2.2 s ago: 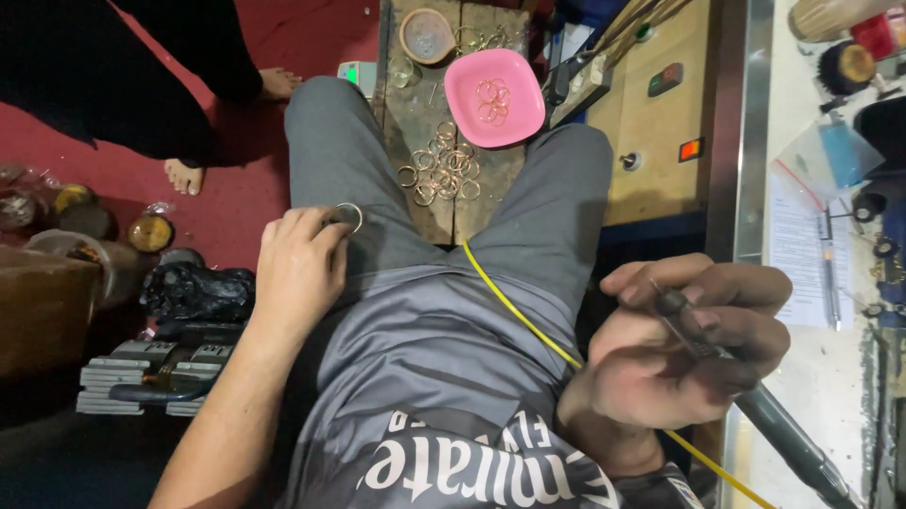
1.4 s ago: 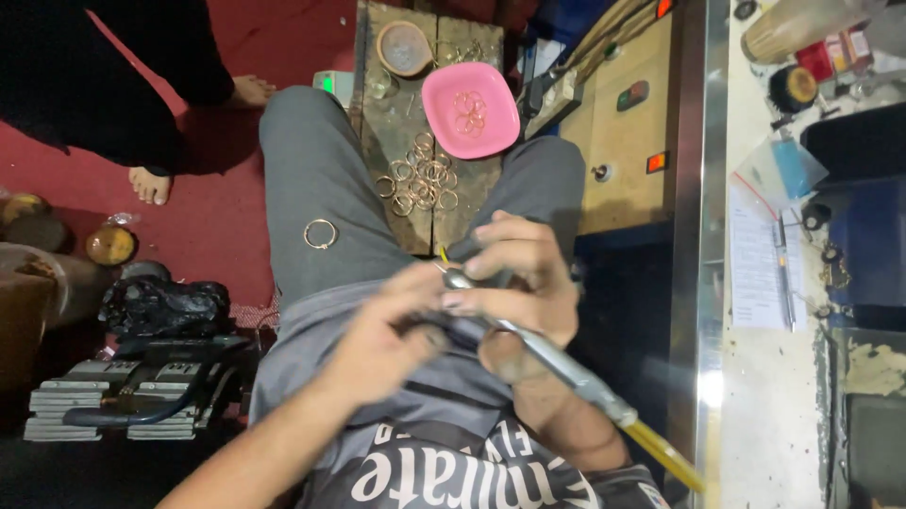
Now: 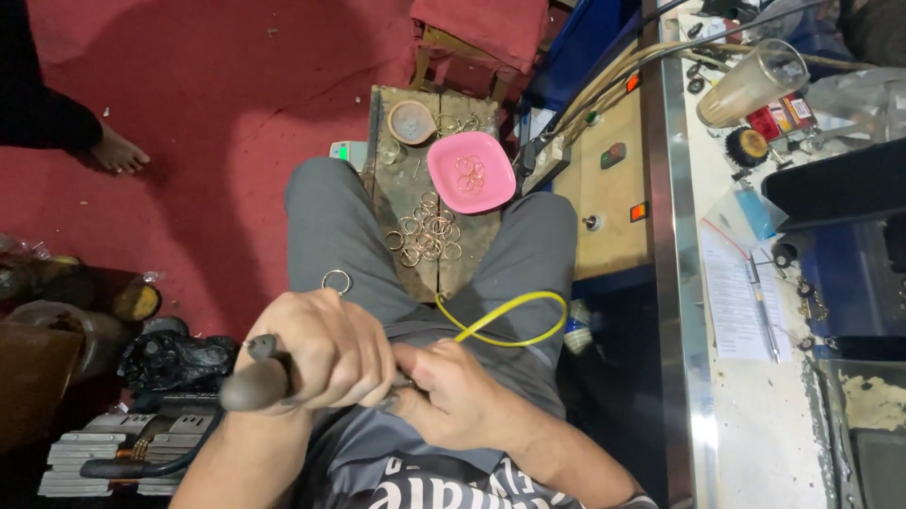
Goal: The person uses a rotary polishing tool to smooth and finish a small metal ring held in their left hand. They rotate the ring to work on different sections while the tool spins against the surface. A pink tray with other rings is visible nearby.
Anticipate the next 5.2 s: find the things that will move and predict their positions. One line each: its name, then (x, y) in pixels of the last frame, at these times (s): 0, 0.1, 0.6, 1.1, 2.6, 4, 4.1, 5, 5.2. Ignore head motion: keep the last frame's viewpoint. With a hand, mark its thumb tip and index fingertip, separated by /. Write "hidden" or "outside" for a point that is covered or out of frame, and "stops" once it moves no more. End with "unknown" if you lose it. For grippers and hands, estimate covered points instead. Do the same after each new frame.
silver rotary polishing tool with yellow hose: (354, 370) (376, 360) (425, 252) (522, 243) (454, 249) (374, 257) (380, 268) (632, 330) (588, 309)
gold-colored metal ring: (335, 283) (335, 283) (335, 283) hidden (392, 272) hidden hidden (394, 260) (416, 273)
left hand: (239, 395)/(296, 398) (326, 380)/(333, 387) (407, 240)/(420, 222) (347, 282)/(346, 274) (407, 269)/(416, 262) (395, 270)/(428, 265) (400, 281)/(427, 264) (412, 252)/(411, 210) (434, 301)/(443, 304)
right hand: (377, 396)/(394, 387) (393, 370)/(395, 347) (463, 278)/(457, 269) (521, 258)/(534, 264) (475, 275)/(472, 275) (471, 371)/(468, 351) (484, 393)/(481, 378) (656, 336)/(669, 291) (597, 334)/(591, 332)

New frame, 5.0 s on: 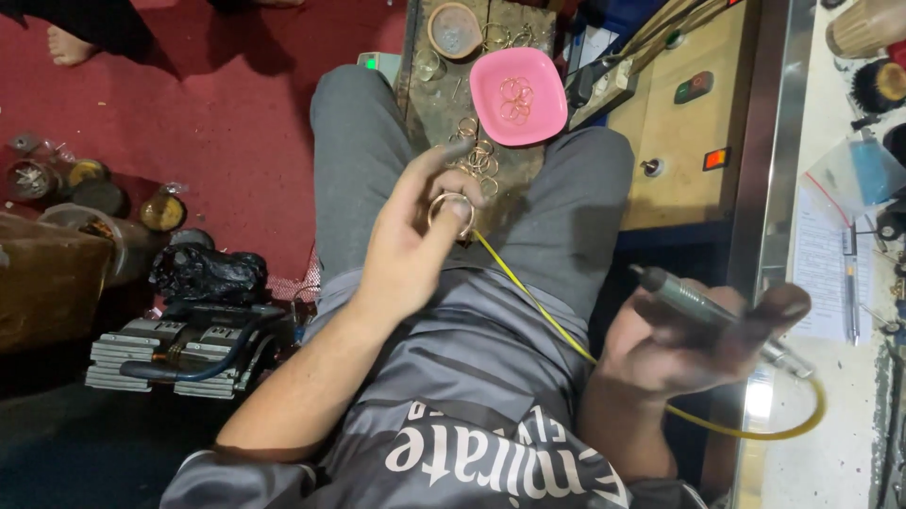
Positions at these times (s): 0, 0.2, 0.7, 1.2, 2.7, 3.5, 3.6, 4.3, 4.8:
silver rotary polishing tool with yellow hose: (722, 320) (671, 289) (631, 295) (684, 279) (785, 400) (732, 409) stops
gold-colored metal ring: (450, 216) (476, 236) (554, 294) (516, 268) (539, 283) (532, 289) stops
left hand: (465, 202)/(466, 147) (496, 273)/(508, 278) (539, 316)/(528, 298) (512, 308)/(504, 255) (541, 321)/(534, 291) (541, 322)/(529, 292) (544, 326)/(528, 291) (542, 322)/(536, 299) (548, 339)/(535, 307)
right hand: (755, 332)/(782, 279) (682, 323)/(669, 316) (565, 281)/(616, 309) (700, 343)/(681, 285) (729, 393)/(659, 345) (659, 375)/(614, 350) (657, 379)/(613, 349) (666, 372)/(617, 350) (659, 371)/(616, 355)

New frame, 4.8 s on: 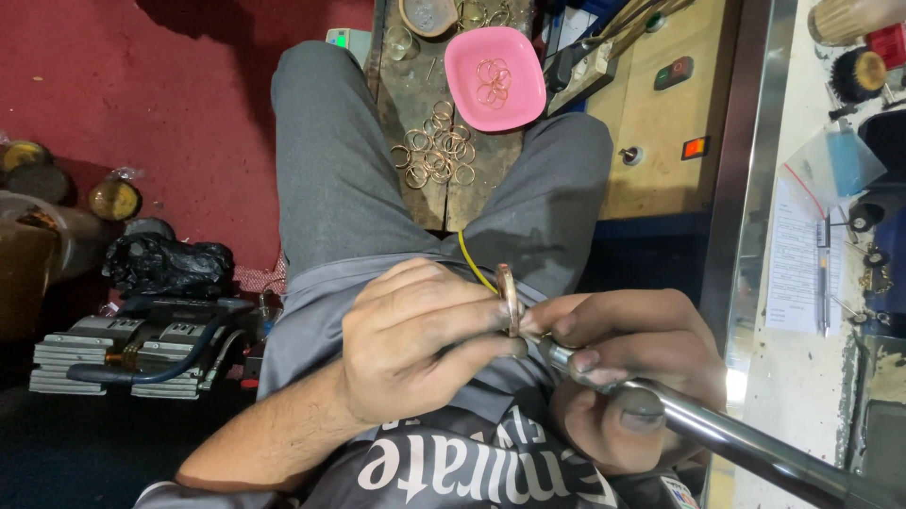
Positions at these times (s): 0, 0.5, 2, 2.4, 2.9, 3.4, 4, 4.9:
silver rotary polishing tool with yellow hose: (715, 430) (709, 425) (681, 407) (675, 404) (680, 402) (689, 398) (695, 398) (683, 412)
gold-colored metal ring: (507, 300) (508, 301) (487, 302) (484, 299) (486, 297) (487, 294) (493, 289) (485, 298)
left hand: (522, 347)/(507, 314) (523, 345)/(509, 318) (515, 329)/(496, 319) (510, 321)/(495, 311) (510, 322)/(497, 310) (513, 329)/(501, 309) (520, 329)/(504, 309) (517, 322)/(503, 310)
right hand: (639, 389)/(593, 365) (642, 382)/(591, 363) (618, 373)/(575, 351) (603, 359)/(565, 349) (609, 355)/(569, 341) (619, 362)/(573, 341) (624, 365)/(576, 343) (615, 373)/(574, 356)

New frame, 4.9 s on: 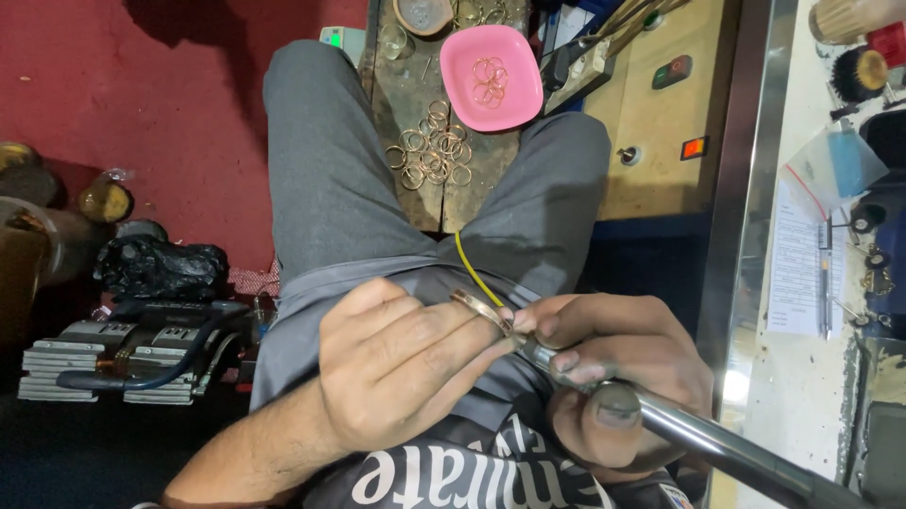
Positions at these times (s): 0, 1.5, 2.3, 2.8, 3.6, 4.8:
silver rotary polishing tool with yellow hose: (689, 431) (680, 421) (685, 418) (682, 421) (686, 407) (689, 417)
gold-colored metal ring: (481, 310) (478, 309) (481, 306) (480, 304) (491, 299) (499, 303)
right hand: (618, 391)/(574, 370) (610, 383)/(569, 358) (612, 381)/(568, 354) (608, 378)/(569, 354) (611, 364)/(573, 352) (619, 375)/(574, 360)

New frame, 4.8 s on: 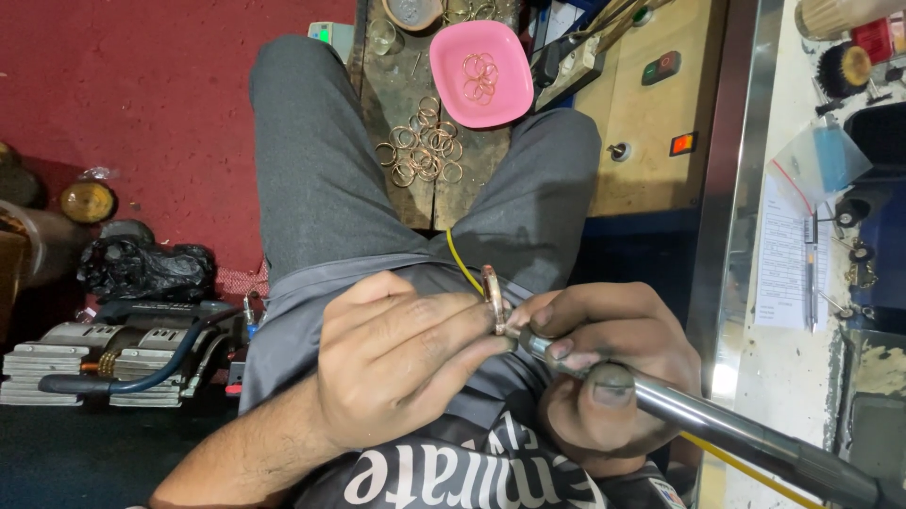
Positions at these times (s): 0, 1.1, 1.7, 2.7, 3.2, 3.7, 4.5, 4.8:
silver rotary polishing tool with yellow hose: (685, 410) (684, 407) (671, 407) (722, 393) (697, 409) (686, 409) (670, 406) (684, 404)
gold-colored metal ring: (494, 298) (495, 300) (473, 296) (495, 295) (499, 289) (485, 294) stops
left hand: (512, 335)/(498, 316) (511, 338)/(496, 319) (503, 324)/(490, 311) (488, 344)/(496, 297) (496, 329)/(495, 301) (500, 336)/(487, 301) (498, 328)/(490, 309) (502, 347)/(493, 302)
right hand: (615, 370)/(570, 355) (611, 359)/(569, 358) (599, 368)/(562, 345) (668, 367)/(616, 341) (608, 377)/(590, 367) (621, 376)/(573, 359) (599, 367)/(560, 355) (615, 369)/(570, 348)

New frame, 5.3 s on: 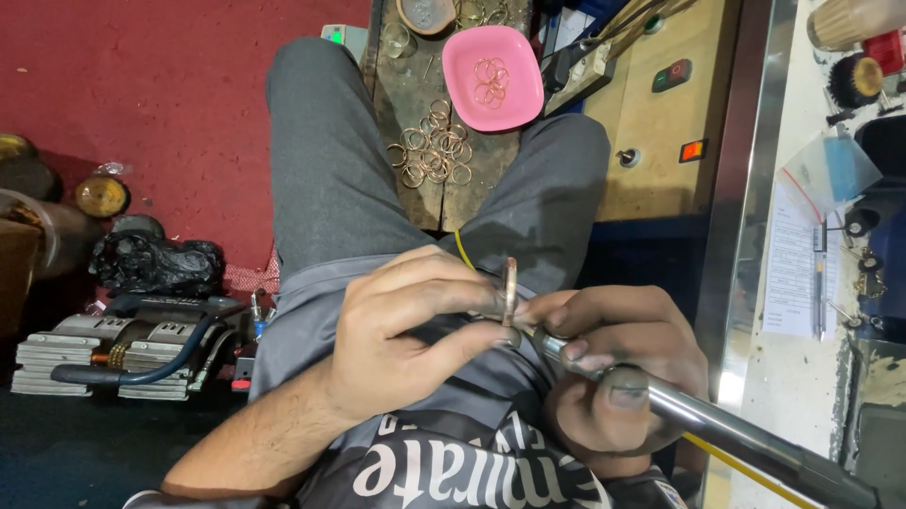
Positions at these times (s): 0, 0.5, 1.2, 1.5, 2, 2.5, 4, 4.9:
silver rotary polishing tool with yellow hose: (694, 411) (695, 415) (702, 415) (701, 417) (694, 417) (690, 413) (662, 395) (670, 389)
gold-colored metal ring: (510, 291) (505, 289) (503, 294) (509, 294) (506, 296) (496, 297) (483, 292) (487, 286)
left hand: (515, 335)/(503, 307) (518, 330)/(504, 306) (521, 346)/(505, 306) (516, 338)/(506, 310) (512, 342)/(503, 317) (515, 340)/(503, 321) (511, 317)/(495, 307) (513, 321)/(497, 305)
right hand: (623, 369)/(578, 360) (625, 373)/(582, 360) (629, 375)/(584, 357) (628, 373)/(583, 360) (630, 370)/(582, 362) (626, 366)/(578, 357) (599, 356)/(560, 336) (618, 360)/(569, 340)

